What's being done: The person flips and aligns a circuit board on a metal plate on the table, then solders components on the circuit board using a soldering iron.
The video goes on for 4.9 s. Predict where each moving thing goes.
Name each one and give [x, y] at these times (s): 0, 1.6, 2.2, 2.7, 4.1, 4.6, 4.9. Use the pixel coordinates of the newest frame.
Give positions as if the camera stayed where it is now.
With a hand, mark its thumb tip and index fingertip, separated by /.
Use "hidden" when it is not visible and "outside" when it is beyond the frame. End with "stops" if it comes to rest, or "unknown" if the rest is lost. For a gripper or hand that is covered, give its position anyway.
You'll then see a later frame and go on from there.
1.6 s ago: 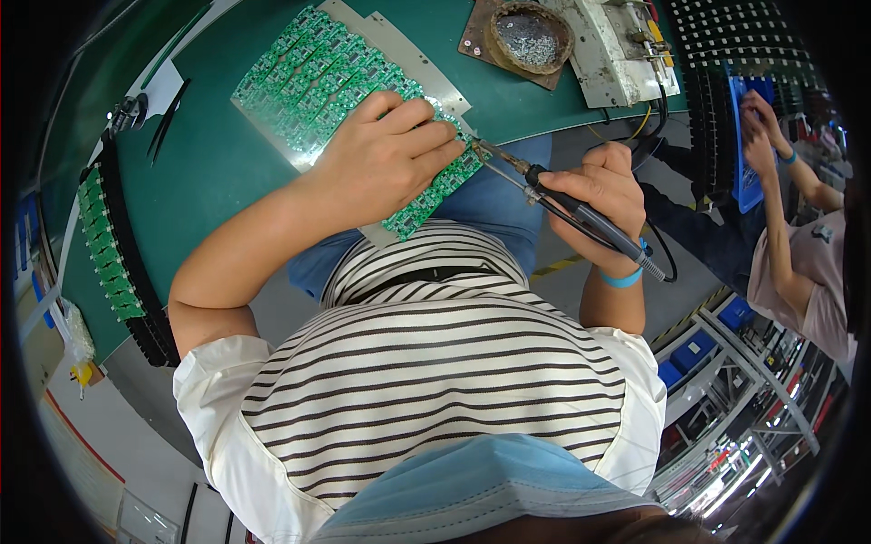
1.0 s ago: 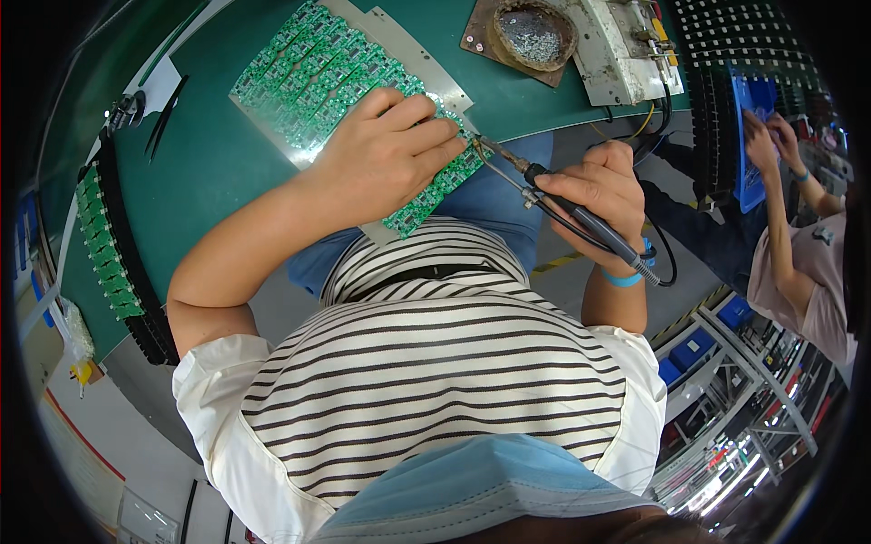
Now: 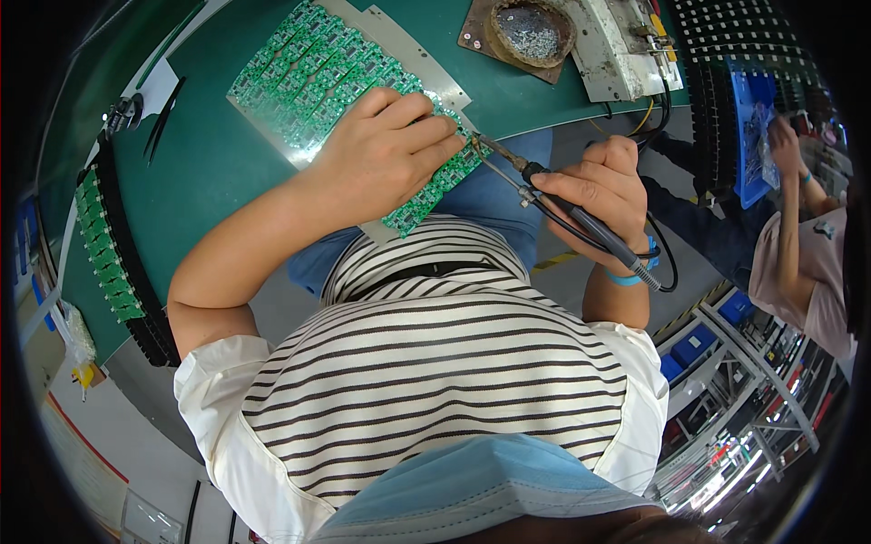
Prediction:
black soldering iron with solder feed tube: [566, 205] [554, 183] [553, 183] [557, 185] [569, 170] [559, 160] [542, 161]
left hand: [434, 153]/[456, 137] [414, 135]/[440, 117] unknown
right hand: [542, 196]/[534, 179] [534, 179]/[521, 151] [532, 177]/[519, 153] [532, 175]/[520, 150] [542, 162]/[537, 134] [537, 156]/[533, 121] [518, 161]/[505, 132]

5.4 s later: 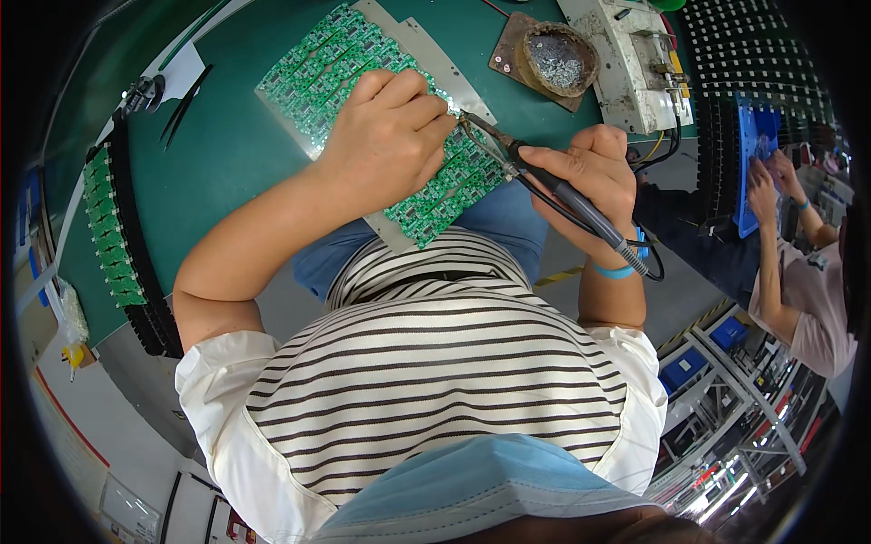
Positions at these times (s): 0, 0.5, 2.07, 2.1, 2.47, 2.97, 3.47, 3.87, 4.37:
black soldering iron with solder feed tube: [555, 185] [552, 186] [549, 164] [548, 163] [546, 164] [543, 166] [546, 169] [598, 152] [534, 143]
left hand: [430, 136]/[449, 120] [433, 137]/[445, 123] [409, 116]/[425, 104] [410, 116]/[425, 105] [407, 116]/[430, 101] [413, 118]/[424, 105] [414, 119]/[425, 106] [408, 118]/[429, 103] [400, 101]/[412, 91]
right hand: [531, 180]/[521, 152] [528, 180]/[519, 155] [523, 165]/[512, 131] [524, 164]/[512, 131] [519, 161]/[506, 134] [519, 163]/[507, 135] [522, 163]/[509, 136] [572, 145]/[576, 109] [513, 148]/[501, 109]

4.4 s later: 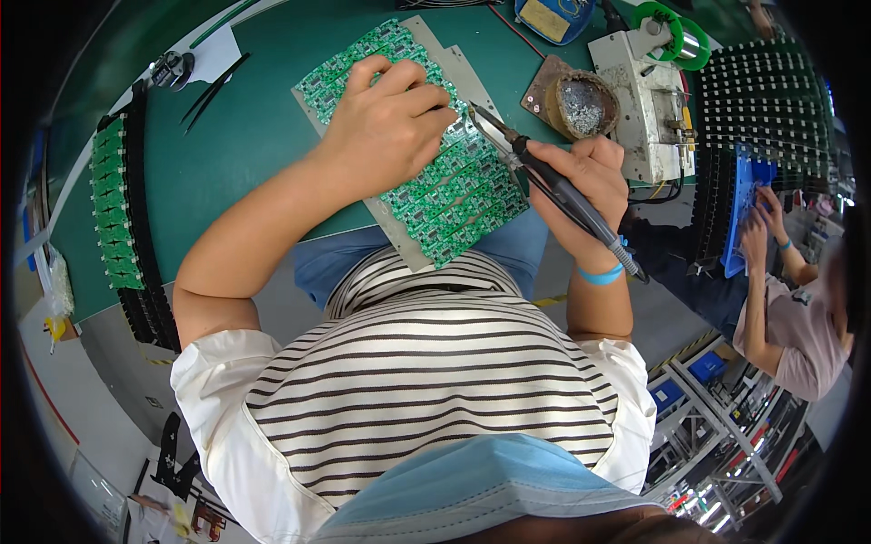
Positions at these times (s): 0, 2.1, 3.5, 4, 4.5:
black soldering iron with solder feed tube: [554, 182] [593, 194] [604, 195] [550, 192] [548, 191]
right hand: [533, 183]/[530, 147] [563, 180]/[568, 147] [577, 185]/[592, 152] [528, 192]/[518, 153] [530, 189]/[522, 151]

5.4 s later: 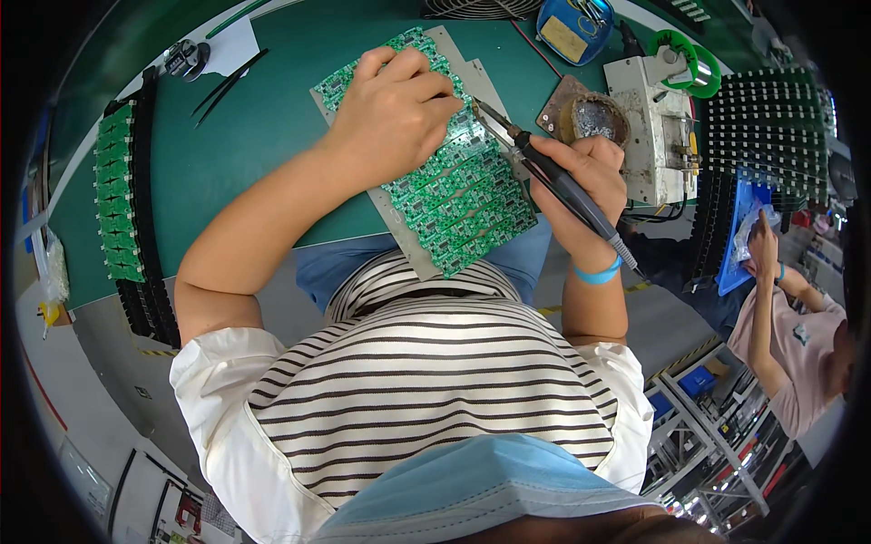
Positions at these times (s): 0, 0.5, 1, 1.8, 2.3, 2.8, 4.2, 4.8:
black soldering iron with solder feed tube: [555, 177] [551, 176] [554, 174] [565, 178] [604, 217] [583, 229] [568, 180] [567, 184]
right hand: [531, 182]/[531, 139] [531, 176]/[521, 142] [531, 173]/[521, 142] [537, 179]/[529, 143] [584, 208]/[611, 183] [572, 215]/[606, 201] [671, 132]/[680, 121] [659, 126]/[662, 114]

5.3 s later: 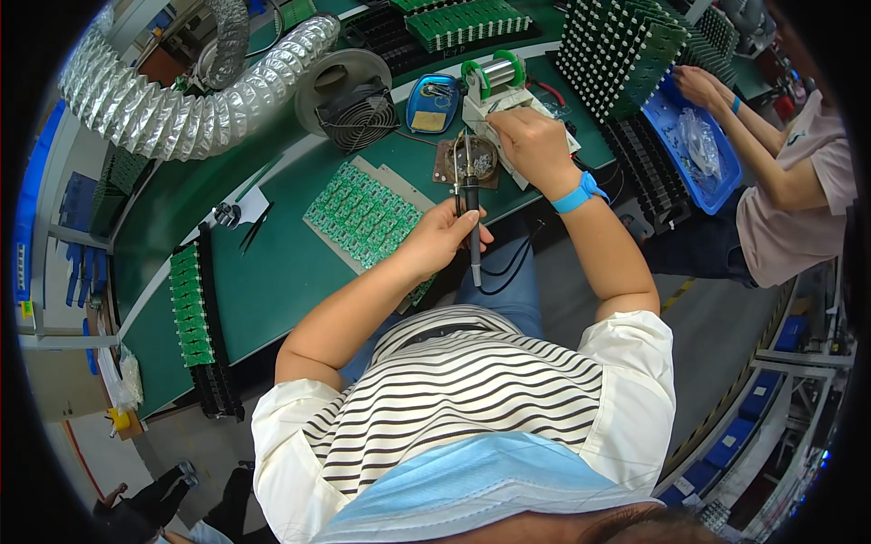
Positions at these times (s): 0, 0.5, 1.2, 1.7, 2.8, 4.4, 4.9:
black soldering iron with solder feed tube: [472, 208] [473, 206] [462, 200] [473, 188] [453, 196] [443, 195] [440, 194]
left hand: [475, 212]/[482, 214] [477, 212]/[484, 214] [467, 203]/[475, 205] [457, 167]/[473, 168] [374, 209]/[375, 191] stops
right hand: [501, 126]/[491, 121] [499, 132]/[491, 126] [516, 147]/[515, 128] [467, 244]/[491, 187] [444, 212]/[433, 183] [437, 209]/[419, 185] [436, 208]/[417, 185]

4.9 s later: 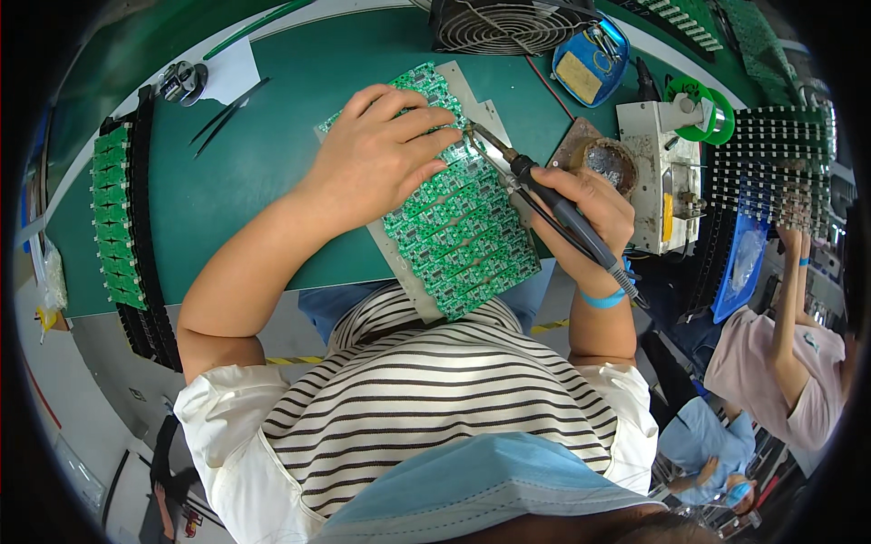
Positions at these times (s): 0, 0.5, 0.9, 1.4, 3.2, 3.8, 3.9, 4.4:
black soldering iron with solder feed tube: [554, 204] [555, 203] [589, 222] [613, 252] [550, 179] [570, 191] [602, 222] [580, 231]
left hand: [435, 160]/[449, 137] [435, 160]/[449, 136] [435, 160]/[452, 136] [433, 150]/[450, 119] unknown
right hand: [532, 209]/[533, 174] [534, 208]/[535, 173] [566, 217]/[577, 184] [581, 237]/[598, 206] [526, 182]/[519, 145] [541, 187]/[540, 151] [580, 205]/[594, 176] [559, 219]/[569, 189]

